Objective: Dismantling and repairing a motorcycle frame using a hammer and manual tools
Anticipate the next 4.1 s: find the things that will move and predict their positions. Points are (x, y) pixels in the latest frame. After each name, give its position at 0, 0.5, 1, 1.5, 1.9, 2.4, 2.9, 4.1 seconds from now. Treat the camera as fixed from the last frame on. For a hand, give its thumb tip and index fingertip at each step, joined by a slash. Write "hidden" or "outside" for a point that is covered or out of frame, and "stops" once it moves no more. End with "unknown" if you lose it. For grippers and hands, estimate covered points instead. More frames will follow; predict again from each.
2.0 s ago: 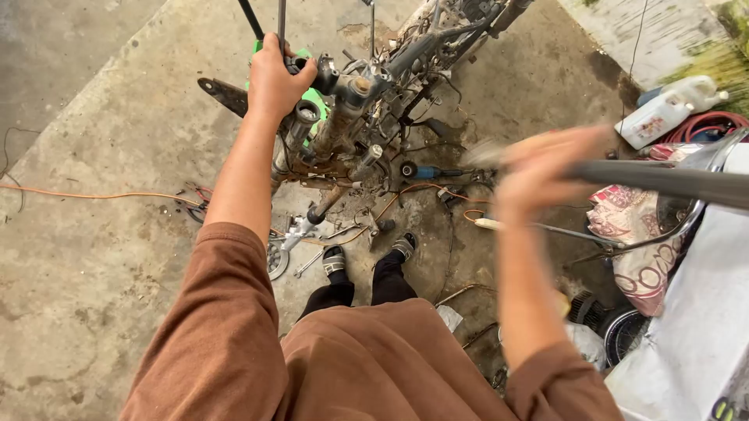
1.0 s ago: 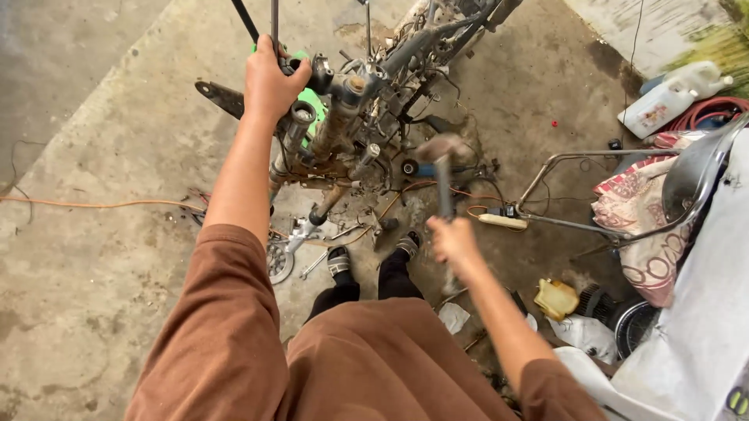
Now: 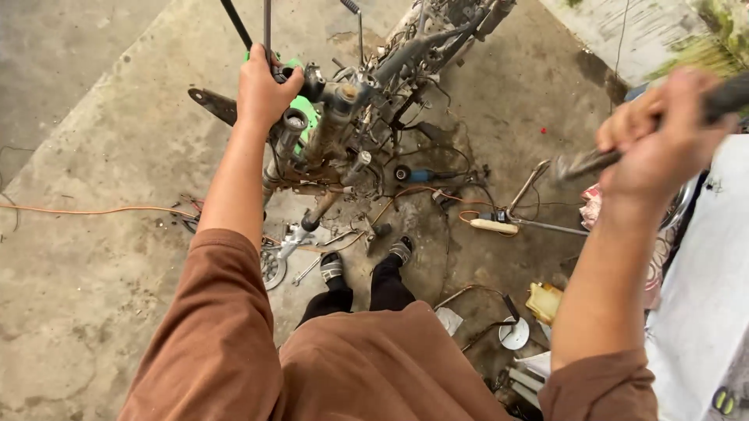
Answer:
claw hammer with dark handle: (726, 97) (459, 160) (416, 204) (638, 131) (513, 145) (424, 203) (559, 158) (652, 91)
right hand: (680, 70)/(656, 111) (439, 180)/(449, 197) (398, 227)/(414, 233) (579, 102)/(538, 139) (481, 167)/(493, 195) (409, 221)/(424, 227) (512, 145)/(466, 172) (579, 83)/(574, 119)

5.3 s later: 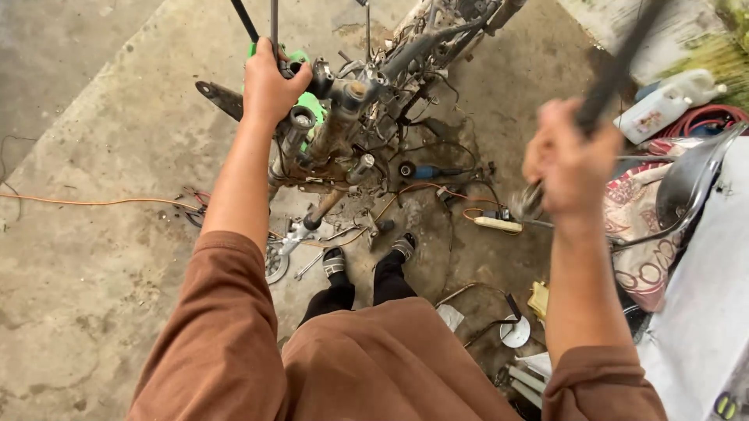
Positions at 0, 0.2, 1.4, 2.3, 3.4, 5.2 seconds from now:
claw hammer with dark handle: (609, 82) (612, 142) (690, 108) (414, 210) (514, 151) (407, 219)
right hand: (540, 112)/(540, 150) (552, 123)/(500, 153) (598, 97)/(619, 138) (408, 243)/(413, 241) (470, 159)/(504, 173) (393, 248)/(406, 257)

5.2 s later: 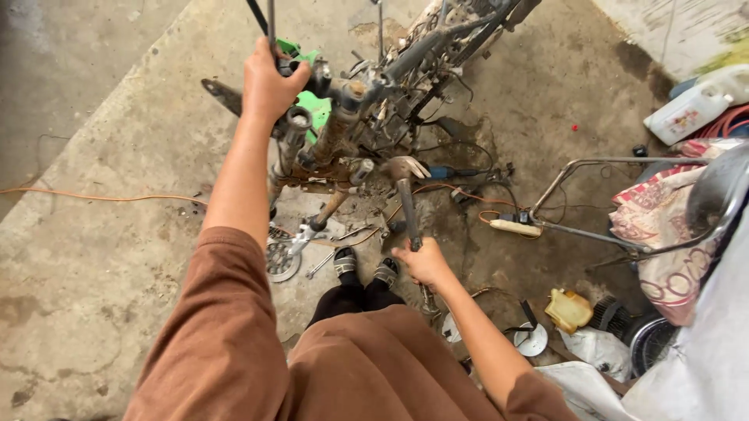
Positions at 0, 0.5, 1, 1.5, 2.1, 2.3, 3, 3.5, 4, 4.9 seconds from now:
claw hammer with dark handle: (410, 216) (429, 280) (547, 215) (436, 203) (389, 248) (499, 188) (541, 175) (461, 168) (405, 211) (389, 321)
metal T-handle wrench: (270, 16) outside (278, 5) (280, 12) (288, 7) (282, 7) (280, 14) outside (286, 1) outside
left hand: (307, 59)/(283, 58) (303, 58)/(281, 57) (310, 51)/(286, 51) (317, 53)/(293, 47) (314, 57)/(290, 52) (314, 55)/(289, 53) (313, 55)/(288, 54) (313, 53)/(286, 52) (314, 49)/(292, 50) (317, 47)/(294, 48)
right hand: (395, 246)/(407, 255) (419, 290)/(418, 303) (492, 209)/(484, 214) (412, 221)/(409, 245) (374, 255)/(371, 271) (463, 205)/(439, 239) (467, 165)/(457, 193) (419, 193)/(412, 233) (385, 240)/(411, 250) (373, 329)/(373, 342)

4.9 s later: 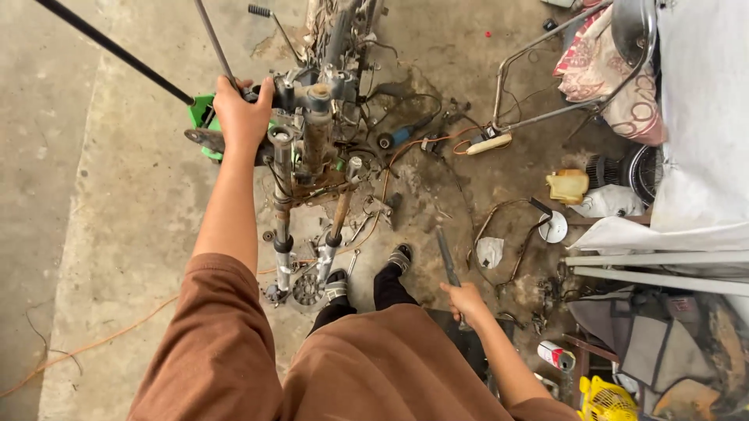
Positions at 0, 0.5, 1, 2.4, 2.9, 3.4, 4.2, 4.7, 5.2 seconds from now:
claw hammer with dark handle: (451, 269) (500, 314) (521, 298) (537, 256) (554, 226) (707, 198) outside outside outside
metal T-handle wrench: (212, 35) outside (388, 208) (369, 255) (434, 218) (617, 142) outside outside outside
left hand: (266, 75)/(246, 87) (273, 73)/(275, 92) (381, 243)/(374, 254) (363, 281)/(372, 286) (427, 245)/(435, 250) (586, 178)/(583, 189) outside outside outside
right hand: (442, 284)/(448, 293) (481, 322)/(483, 329) (510, 307)/(503, 307) (528, 260)/(523, 255) (533, 246)/(524, 232) (671, 228)/(668, 214) outside outside outside

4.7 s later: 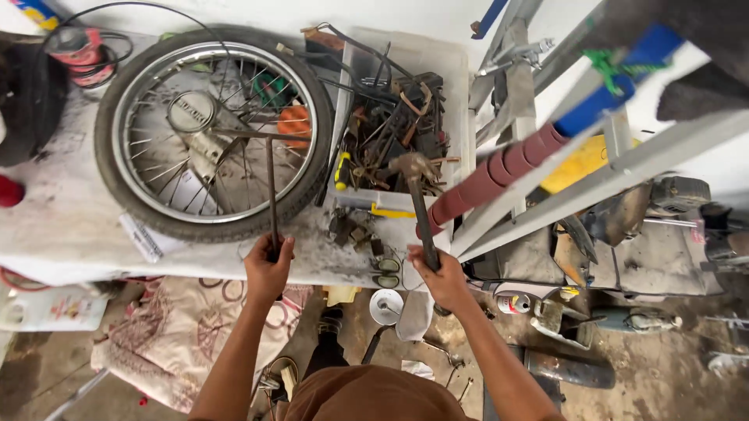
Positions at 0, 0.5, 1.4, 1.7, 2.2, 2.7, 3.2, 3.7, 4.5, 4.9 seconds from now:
claw hammer with dark handle: (423, 228) (404, 116) (427, 118) (410, 115) (401, 207) (518, 359) outside outside outside outside
metal T-handle wrench: (272, 193) (279, 166) (278, 173) (282, 166) (327, 179) (403, 307) (530, 388) outside outside outside
left hand: (292, 239)/(289, 244) (290, 207)/(285, 210) (290, 209)/(286, 214) (291, 206)/(290, 211) (341, 233)/(340, 240) (413, 350)/(409, 363) outside outside outside outside
right hand: (413, 259)/(411, 253) (393, 150)/(403, 148) (406, 162)/(418, 160) (407, 161)/(416, 154) (391, 248)/(405, 226) (514, 408)/(514, 393) outside outside outside outside

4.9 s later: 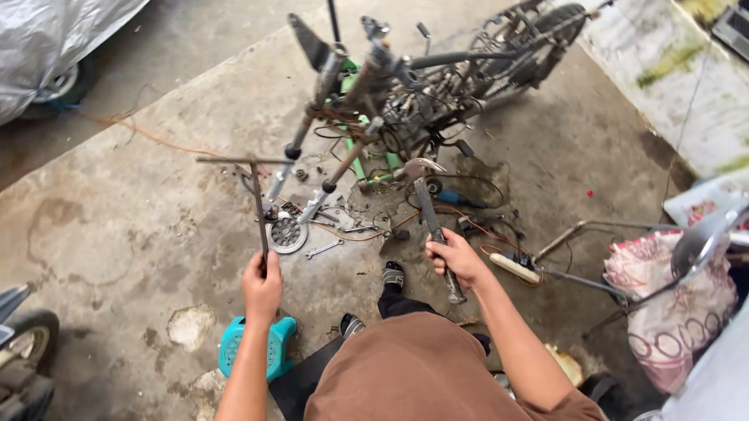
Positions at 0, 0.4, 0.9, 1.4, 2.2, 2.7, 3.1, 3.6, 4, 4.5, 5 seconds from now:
claw hammer with dark handle: (434, 227) (440, 187) (426, 176) (465, 253) (444, 335) (489, 406) (471, 327) (397, 341) outside outside outside
metal T-handle wrench: (260, 213) (312, 169) (376, 194) (443, 243) (418, 291) (367, 212) (320, 196) (328, 233) (381, 356) outside (371, 314)
left hand: (273, 254)/(281, 263) (307, 212)/(310, 218) (356, 220)/(356, 230) (405, 256)/(397, 260) (410, 286)/(406, 293) (359, 215)/(362, 223) (312, 204)/(318, 202) (317, 241)/(322, 243) (371, 349)/(372, 357) outside (363, 310)/(364, 317)
right hand: (426, 242)/(427, 240) (438, 189)/(429, 200) (406, 186)/(413, 199) (435, 238)/(444, 252) (425, 321)/(423, 324) (477, 402)/(485, 401) (460, 323)/(465, 317) (381, 327)/(391, 325) outside outside outside

